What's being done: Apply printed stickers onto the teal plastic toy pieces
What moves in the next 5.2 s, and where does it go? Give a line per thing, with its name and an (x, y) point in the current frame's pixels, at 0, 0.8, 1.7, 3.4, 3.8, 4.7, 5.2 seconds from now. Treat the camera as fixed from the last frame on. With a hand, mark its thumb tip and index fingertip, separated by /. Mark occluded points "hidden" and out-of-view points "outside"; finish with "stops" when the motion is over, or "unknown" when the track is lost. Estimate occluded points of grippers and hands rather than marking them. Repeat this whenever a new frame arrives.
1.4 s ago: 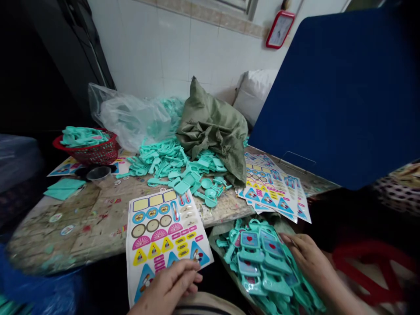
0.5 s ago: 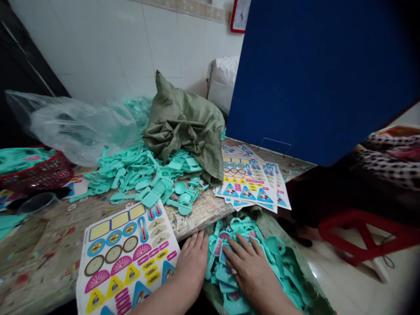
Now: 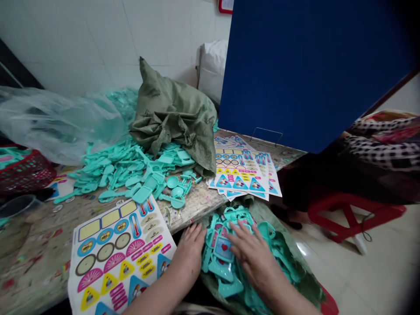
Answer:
open green sack of teal pieces: (253, 258) (246, 268) stops
teal toy monitor with heart sticker: (223, 252) (224, 257) (216, 267) (185, 263) (190, 273) (193, 280) (185, 275)
teal toy monitor with heart sticker: hidden (254, 262) (278, 255) (217, 283) (203, 287) (198, 295) (188, 282)
teal toy monitor with heart sticker: (239, 239) (239, 239) (239, 239) (239, 239) (232, 252) (207, 295) (192, 279)
left hand: (197, 246)/(207, 231) (205, 251)/(208, 231) (214, 260)/(211, 259) (180, 261)/(183, 249) (203, 288)/(199, 265) (205, 302)/(206, 269) (193, 280)/(194, 262)
right hand: (238, 246)/(225, 235) (254, 261)/(258, 245) (281, 248)/(271, 239) (217, 262)/(224, 257) (221, 245)/(221, 240) (212, 255)/(208, 251) (258, 287)/(267, 254)

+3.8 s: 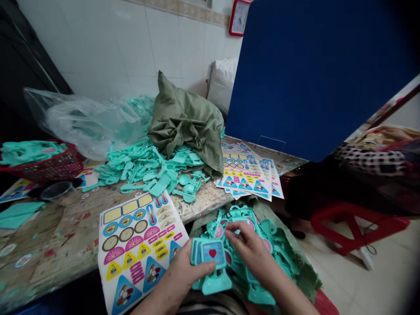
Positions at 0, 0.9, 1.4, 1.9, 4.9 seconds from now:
teal toy monitor with heart sticker: (214, 262) (212, 264) (202, 256) (200, 254) hidden
teal toy monitor with heart sticker: (238, 237) (218, 266) (206, 254) (203, 252) hidden
teal toy monitor with heart sticker: (258, 287) (258, 287) (257, 277) (279, 258) hidden
left hand: (215, 261)/(210, 247) (218, 267)/(217, 247) (207, 253)/(207, 243) (205, 253)/(204, 244) outside
right hand: (230, 231)/(228, 229) (223, 235)/(219, 234) (261, 273)/(269, 246) (278, 248)/(276, 246) (218, 277)/(212, 266)

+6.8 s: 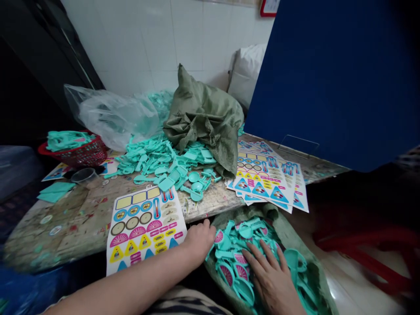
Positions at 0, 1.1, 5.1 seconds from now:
open green sack of teal pieces: (262, 262) (260, 263) (286, 291)
left hand: (207, 234)/(210, 233) (208, 218)/(212, 220) (209, 252)/(205, 266)
right hand: (257, 268)/(242, 252) (245, 255)/(231, 241) unknown

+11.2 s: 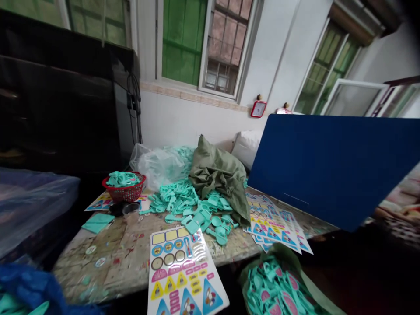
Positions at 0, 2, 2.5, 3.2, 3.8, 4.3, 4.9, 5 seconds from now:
colorful printed sticker sheets: (182, 273) (190, 271) (192, 264) (190, 263) (188, 272) stops
round teal toy piece with handle: hidden (223, 237) (223, 237) (223, 237) (223, 237) (224, 242) (205, 303) outside

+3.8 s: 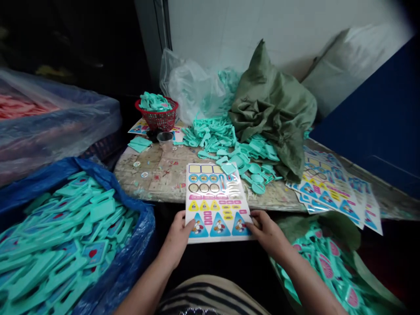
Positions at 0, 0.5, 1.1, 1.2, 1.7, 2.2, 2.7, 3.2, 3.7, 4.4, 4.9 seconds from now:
colorful printed sticker sheets: (216, 201) (221, 202) (224, 208) (224, 208) (221, 205) (225, 198) stops
round teal toy piece with handle: (258, 186) (259, 188) (236, 238) (228, 248) (189, 220) (200, 204) (186, 202) (193, 181) (195, 181) (195, 181) (223, 208)
pink semicircle sticker: hidden hidden hidden hidden hidden hidden hidden hidden (212, 189) (221, 188) (233, 202)
left hand: (199, 215)/(193, 211) (194, 226)/(192, 217) (237, 246)/(228, 211) (235, 249)/(236, 233) (191, 215)/(188, 211) (203, 203)/(205, 205) (188, 196)/(190, 196) (198, 174)/(198, 176) (199, 173)/(198, 176) (199, 175)/(199, 177) (226, 206)/(226, 197)
right hand: (248, 221)/(249, 214) (254, 190)/(262, 188) (240, 250)/(230, 222) (232, 260)/(221, 228) (226, 199)/(224, 189) (231, 194)/(230, 185) (223, 185)/(219, 188) (216, 183)/(216, 187) (211, 185)/(213, 187) (224, 184)/(229, 190) (237, 200)/(236, 206)

